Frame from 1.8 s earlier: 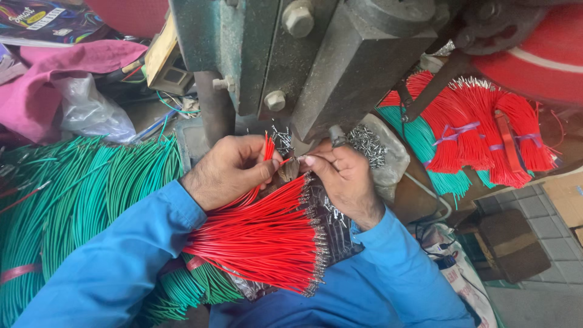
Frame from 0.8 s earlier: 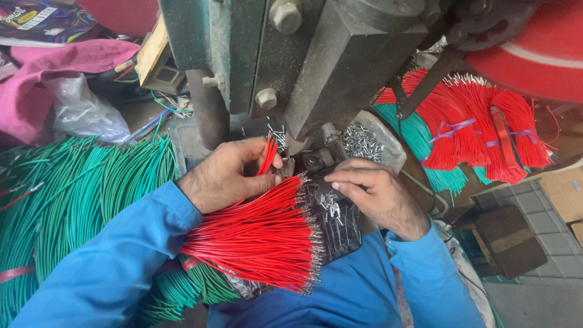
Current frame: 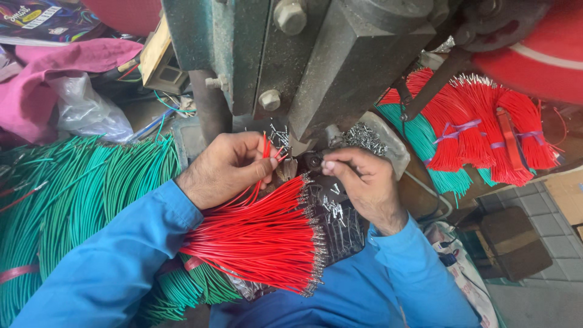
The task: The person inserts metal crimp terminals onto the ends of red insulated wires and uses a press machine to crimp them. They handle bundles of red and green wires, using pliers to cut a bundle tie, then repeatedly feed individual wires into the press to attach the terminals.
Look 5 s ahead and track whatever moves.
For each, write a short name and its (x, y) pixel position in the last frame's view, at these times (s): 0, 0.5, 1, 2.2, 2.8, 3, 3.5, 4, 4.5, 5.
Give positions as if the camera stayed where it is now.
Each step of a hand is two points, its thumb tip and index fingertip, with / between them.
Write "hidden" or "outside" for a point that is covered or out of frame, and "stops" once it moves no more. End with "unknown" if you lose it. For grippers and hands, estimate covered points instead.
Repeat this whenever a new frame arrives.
left hand: (275, 163)/(275, 167) (276, 163)/(276, 171) (279, 181)/(279, 169) (275, 163)/(275, 171) (279, 181)/(278, 168) (276, 164)/(278, 164) (277, 164)/(276, 170) (275, 163)/(275, 169) (281, 178)/(279, 164) (274, 162)/(275, 161)
right hand: (330, 163)/(325, 155) (303, 160)/(297, 159) (329, 176)/(321, 169) (302, 161)/(299, 159) (339, 193)/(331, 187) (337, 187)/(334, 181) (306, 162)/(300, 156) (301, 162)/(301, 163) (329, 198)/(327, 187) (332, 168)/(328, 163)

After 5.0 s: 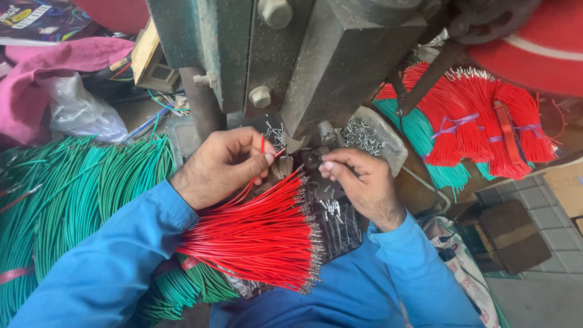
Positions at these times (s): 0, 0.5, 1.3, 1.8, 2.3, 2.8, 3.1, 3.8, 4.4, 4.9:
red wire bundle with metal terminals: (256, 232) (254, 234) (256, 234) (256, 234) (257, 233) (256, 234) (255, 236) (255, 236) (237, 247) outside
left hand: (271, 159)/(272, 159) (270, 163)/(272, 163) (270, 157)/(271, 155) (272, 162)/(271, 165) (271, 160)/(272, 165) (275, 182)/(274, 174) (269, 171)/(268, 168) (148, 212)/(188, 166) (172, 230)/(177, 214) (214, 258)/(226, 239)
right hand: (330, 165)/(325, 159) (298, 158)/(293, 154) (330, 190)/(326, 184) (306, 157)/(303, 150) (299, 158)/(297, 156) (321, 180)/(317, 172) (331, 185)/(325, 177) (337, 177)/(329, 172) (344, 174)/(336, 171) (372, 210)/(370, 209)

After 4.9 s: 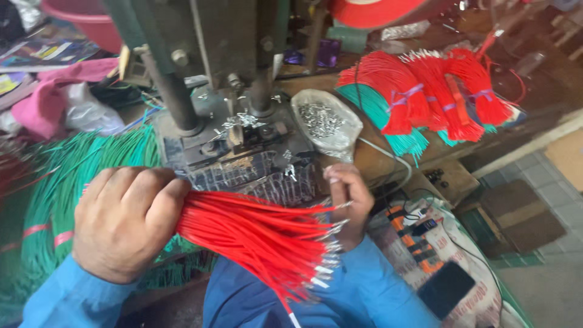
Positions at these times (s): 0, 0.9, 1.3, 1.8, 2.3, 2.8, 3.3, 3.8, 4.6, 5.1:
red wire bundle with metal terminals: (232, 228) outside (469, 65) (471, 74) stops
red wire bundle without terminals: (431, 100) (431, 100) (431, 100) (423, 94) (426, 94) (426, 93) (445, 45) (559, 3) (293, 238) (298, 241)
left hand: (178, 197)/(182, 177) (315, 241)/(333, 228) (302, 248)/(313, 233) (284, 243)/(288, 227) (272, 230)/(270, 217) (225, 241)/(236, 214) (200, 240)/(204, 209) (178, 257)/(186, 227) (314, 248)/(312, 218) (308, 265)/(317, 249)
right hand: (335, 177)/(332, 175) (517, 93)/(575, 69) (459, 90)/(472, 68) (419, 97)/(429, 99) (410, 100)/(421, 75) (402, 86)/(417, 68) (444, 46)/(438, 47) outside (311, 283)/(276, 251) (294, 268)/(276, 251)

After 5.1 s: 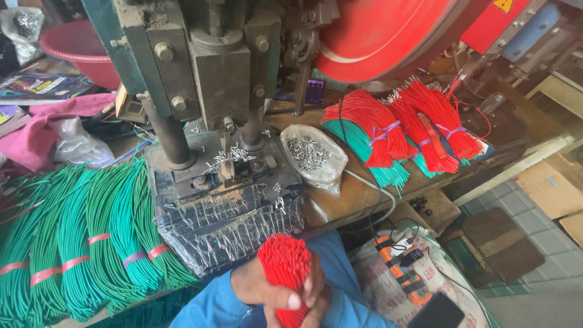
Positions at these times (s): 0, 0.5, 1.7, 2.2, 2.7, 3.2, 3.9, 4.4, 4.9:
red wire bundle without terminals: (287, 273) (290, 264) (277, 254) (300, 245) (297, 254) (278, 262) (269, 277) (272, 275) (265, 274)
orange and blue wire stripper pliers: (433, 137) (433, 137) (433, 137) (433, 137) (433, 137) (433, 137) (433, 137) (439, 126) (481, 145)
left hand: (297, 299)/(305, 282) (310, 268)/(300, 229) (285, 235)/(271, 189) (316, 263)/(311, 230) (320, 277)/(310, 240) (298, 268)/(299, 246) (292, 283)/(292, 264) (295, 284)/(290, 268) (287, 284)/(279, 269)
right hand: (282, 303)/(264, 284) (279, 316)/(265, 275) (275, 302)/(270, 286) (281, 282)/(282, 252) (280, 275)/(287, 255) (302, 294)/(288, 271) (338, 229)/(337, 215) (438, 136)/(444, 122) (450, 148)/(436, 141)

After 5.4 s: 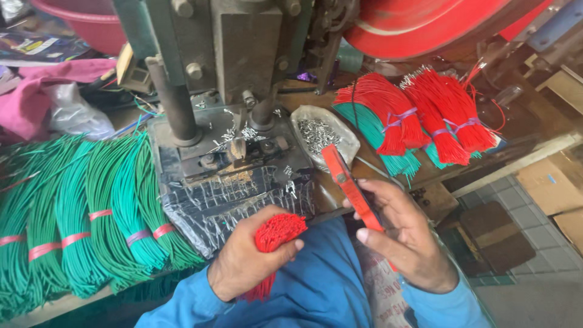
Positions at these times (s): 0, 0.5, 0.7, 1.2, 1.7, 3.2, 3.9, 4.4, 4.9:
red wire bundle without terminals: (271, 246) (271, 245) (271, 248) (290, 254) (276, 257) (285, 274) (295, 243) (294, 246) (294, 250)
orange and blue wire stripper pliers: (353, 193) (316, 191) (293, 215) (285, 234) (289, 226) (285, 238) (328, 178) (303, 209) (377, 132)
left hand: (302, 245)/(296, 226) (303, 242)/(297, 228) (305, 245)/(306, 224) (310, 261)/(317, 232) (314, 257)/(312, 226) (321, 253)/(316, 234) (325, 248)/(320, 236) (321, 254)/(320, 235) (316, 264)/(309, 253)
right hand: (360, 240)/(356, 188) (336, 224)/(323, 191) (328, 239)/(306, 214) (327, 246)/(300, 234) (337, 241)/(315, 229) (338, 249)/(317, 241) (348, 219)/(335, 203) (341, 240)/(320, 231) (391, 159)/(387, 142)

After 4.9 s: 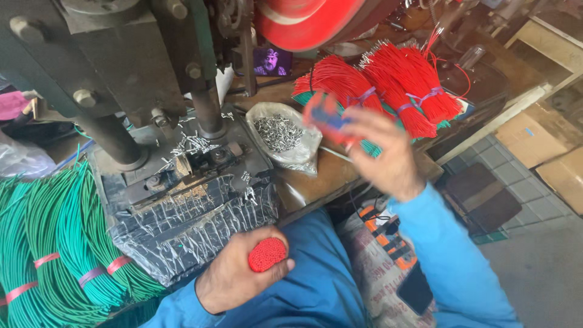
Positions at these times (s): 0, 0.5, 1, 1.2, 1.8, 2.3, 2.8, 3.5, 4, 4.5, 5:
red wire bundle without terminals: (267, 256) (247, 263) (228, 297) (196, 286) (146, 303) (106, 279) (111, 237) (175, 215) (159, 235) (154, 249) (143, 254)
orange and blue wire stripper pliers: (332, 121) (392, 102) stops
left hand: (291, 266)/(283, 256) (277, 269)/(266, 261) (219, 291)/(210, 281) (173, 261)/(165, 261) (76, 279)/(74, 255) outside (191, 240)/(177, 178) (206, 228)/(196, 183) (196, 246)/(208, 240) (192, 257)/(205, 256) (190, 263)/(207, 243)
right hand: (353, 146)/(345, 129) (405, 100)/(401, 81) outside/(253, 317) (257, 319)/(233, 295) outside/(211, 318) (216, 273)/(188, 247) (203, 243)/(207, 221) (178, 208)/(189, 168) (167, 242)/(194, 165) (171, 253)/(178, 179) (163, 238)/(162, 187)

